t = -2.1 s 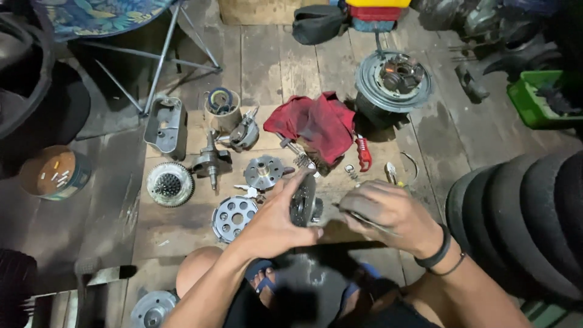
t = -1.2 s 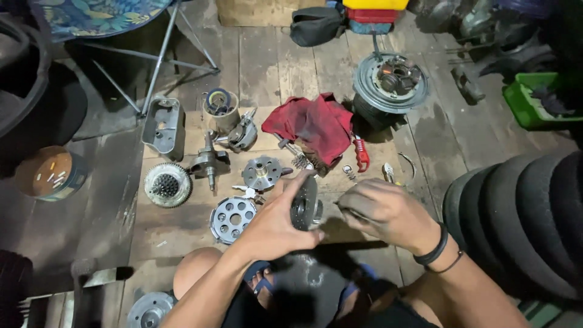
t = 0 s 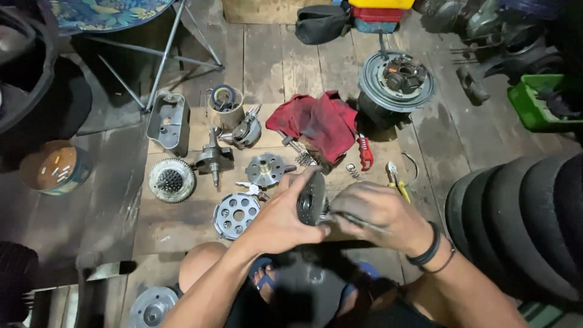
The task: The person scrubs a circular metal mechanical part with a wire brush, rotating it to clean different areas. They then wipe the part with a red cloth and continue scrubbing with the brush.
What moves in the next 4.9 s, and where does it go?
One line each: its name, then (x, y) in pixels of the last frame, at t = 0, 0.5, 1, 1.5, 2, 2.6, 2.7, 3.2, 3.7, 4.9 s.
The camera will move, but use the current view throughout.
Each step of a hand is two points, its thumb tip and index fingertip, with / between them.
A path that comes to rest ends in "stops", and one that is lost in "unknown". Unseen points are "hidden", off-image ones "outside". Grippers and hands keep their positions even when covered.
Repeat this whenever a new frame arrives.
round metal clutch plate with gear hub: (312, 199) (312, 201) (312, 201) (312, 206) (311, 208) (311, 204) (313, 206) (306, 196) (302, 200) (321, 209)
small thin-handled wire brush: (359, 220) (360, 224) (362, 216) (401, 199) (385, 228) (362, 245) (361, 245) (370, 224) (370, 214) (392, 205)
left hand: (326, 237)/(313, 172) (324, 238)/(311, 173) (322, 238)/(311, 173) (327, 250)/(314, 165) (325, 245)/(312, 169) (328, 243)/(312, 171) (326, 244)/(311, 172) (327, 234)/(303, 171) (324, 232)/(301, 167) (342, 250)/(320, 165)
right hand: (336, 217)/(336, 211) (335, 216)/(335, 212) (344, 211)/(344, 209) (362, 189)/(366, 187) (346, 217)/(347, 215) (334, 230)/(338, 228) (336, 232)/(338, 224) (341, 219)/(339, 216) (350, 213)/(348, 208) (355, 199)/(357, 193)

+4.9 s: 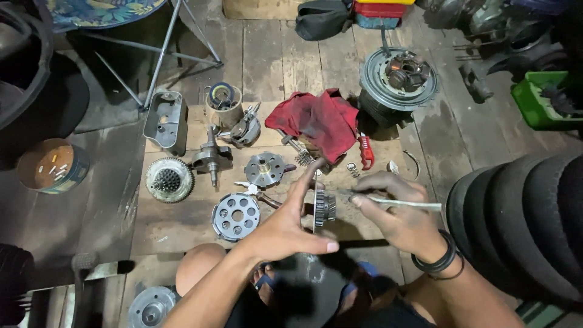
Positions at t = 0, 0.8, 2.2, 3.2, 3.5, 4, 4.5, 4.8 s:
round metal clutch plate with gear hub: (321, 206) (310, 197) (307, 198) (308, 195) (306, 194) (313, 197) (308, 191) (307, 189)
small thin-handled wire brush: (394, 201) (385, 230) (386, 225) (387, 224) (391, 208) (381, 233) (359, 246) (361, 246)
left hand: (342, 249)/(320, 160) (337, 235)/(309, 159) (329, 234)/(308, 160) (331, 232)/(307, 159) (311, 202)/(302, 165) (316, 195)/(298, 171) (321, 195)/(292, 169) (326, 198)/(302, 171)
right hand: (355, 195)/(358, 189) (352, 223)/(352, 216) (355, 216)/(363, 209) (349, 223)/(358, 215) (357, 197)/(363, 197) (346, 223)/(348, 214) (344, 218)/(334, 219) (340, 217)/(332, 215)

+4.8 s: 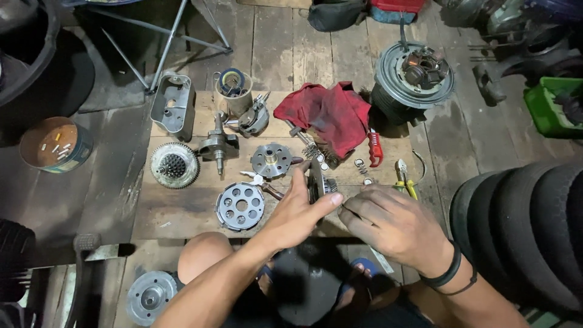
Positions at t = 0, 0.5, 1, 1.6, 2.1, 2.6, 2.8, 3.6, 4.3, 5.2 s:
round metal clutch plate with gear hub: (318, 185) (317, 183) (340, 195) (336, 205) (326, 197) (324, 195) (325, 196) (324, 193) (321, 191) (318, 188)
small thin-handled wire brush: (371, 246) (390, 213) (389, 183) (407, 196) (389, 237) (389, 228) (381, 239) (379, 227) (388, 225) (388, 202)
left hand: (338, 195)/(312, 166) (337, 181)/(303, 166) (356, 234)/(339, 162) (354, 250)/(340, 158) (345, 239)/(334, 157) (343, 237)/(330, 158) (347, 236)/(332, 157) (343, 235)/(329, 159) (343, 229)/(321, 154) (343, 229)/(322, 150)
right hand: (351, 215)/(342, 213) (365, 196)/(368, 194) (359, 163)/(364, 160) (368, 178)/(375, 173) (359, 219)/(359, 212) (367, 218)/(361, 204) (352, 226)/(352, 214) (350, 212)/(352, 207) (353, 212)/(351, 206) (356, 199)/(359, 194)

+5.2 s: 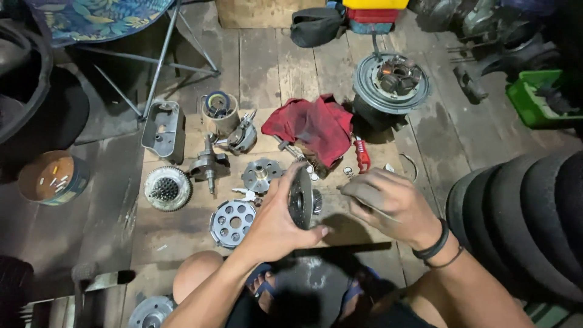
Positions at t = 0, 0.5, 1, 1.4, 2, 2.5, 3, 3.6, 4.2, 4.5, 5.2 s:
round metal clutch plate with gear hub: (302, 199) (307, 201) (312, 207) (304, 209) (303, 208) (302, 207) (300, 208) (308, 213) (304, 207) (297, 205) (284, 206)
small thin-handled wire brush: (370, 206) (373, 197) (411, 197) (406, 191) (398, 199) (398, 201) (399, 214) (367, 244) (362, 242) (354, 232) (356, 234)
left hand: (328, 236)/(303, 161) (330, 238)/(307, 163) (330, 246)/(310, 166) (330, 254)/(305, 159) (284, 217)/(329, 212) (292, 236)/(315, 188) (332, 263)/(285, 166) (331, 232)/(290, 189) (337, 230)/(283, 183) (334, 225)/(275, 179) (329, 256)/(261, 175)
right hand: (339, 206)/(341, 201) (348, 193)/(350, 192) (371, 188)/(372, 184) (369, 186)/(370, 182) (358, 192)/(361, 188) (359, 194)/(364, 185) (357, 205)/(362, 198) (332, 223)/(335, 222) (330, 229)/(330, 220) stops

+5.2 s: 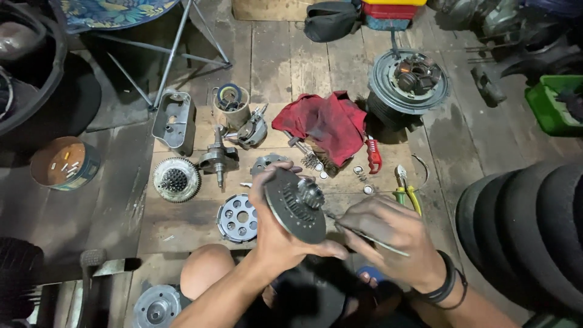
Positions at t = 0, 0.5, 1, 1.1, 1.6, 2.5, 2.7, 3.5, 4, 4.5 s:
round metal clutch plate with gear hub: (296, 205) (289, 201) (285, 194) (289, 190) (299, 194) (288, 191) (293, 192) (287, 188) (285, 190) (288, 193)
small thin-handled wire brush: (368, 237) (379, 227) (380, 216) (393, 213) (401, 237) (365, 226) (355, 233) (353, 223) (356, 223) (359, 236)
left hand: (340, 258)/(274, 172) (330, 250)/(271, 165) (301, 236)/(274, 160) (279, 211)/(300, 201) (273, 210)/(309, 163) (271, 213)/(287, 154) (278, 210)/(293, 155) (267, 205)/(288, 153) (248, 183)/(303, 163) (252, 184)/(309, 167)
right hand: (343, 230)/(343, 224) (351, 219)/(350, 213) (351, 212)/(353, 205) (360, 203)/(362, 199) (358, 222)/(359, 216) (330, 218)/(332, 213) (324, 221)/(327, 214) (321, 213)/(324, 207) (322, 215)/(323, 205) (329, 221)/(326, 212)

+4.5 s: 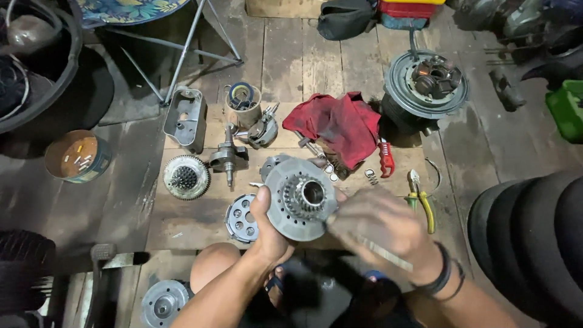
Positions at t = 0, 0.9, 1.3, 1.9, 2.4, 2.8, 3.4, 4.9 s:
round metal clutch plate with gear hub: (300, 199) (306, 205) (316, 197) (333, 215) (338, 217) (341, 204) (320, 200) (321, 200)
small thin-handled wire brush: (373, 246) (438, 210) (417, 219) (378, 214) (378, 207) (387, 177) (443, 188) (402, 226)
left hand: (264, 188)/(322, 172) (253, 181)/(344, 192) (264, 174)/(345, 183) (306, 169)/(362, 188) (306, 171)/(361, 201) (322, 194)/(333, 158) (328, 235)/(339, 174) (352, 230)/(306, 159)
right hand: (342, 230)/(340, 220) (397, 189)/(405, 189) (375, 205)/(381, 197) (338, 193)/(341, 191) (341, 190)/(339, 189) (359, 159)/(360, 155) (401, 171)/(403, 166) (360, 212)/(364, 212)

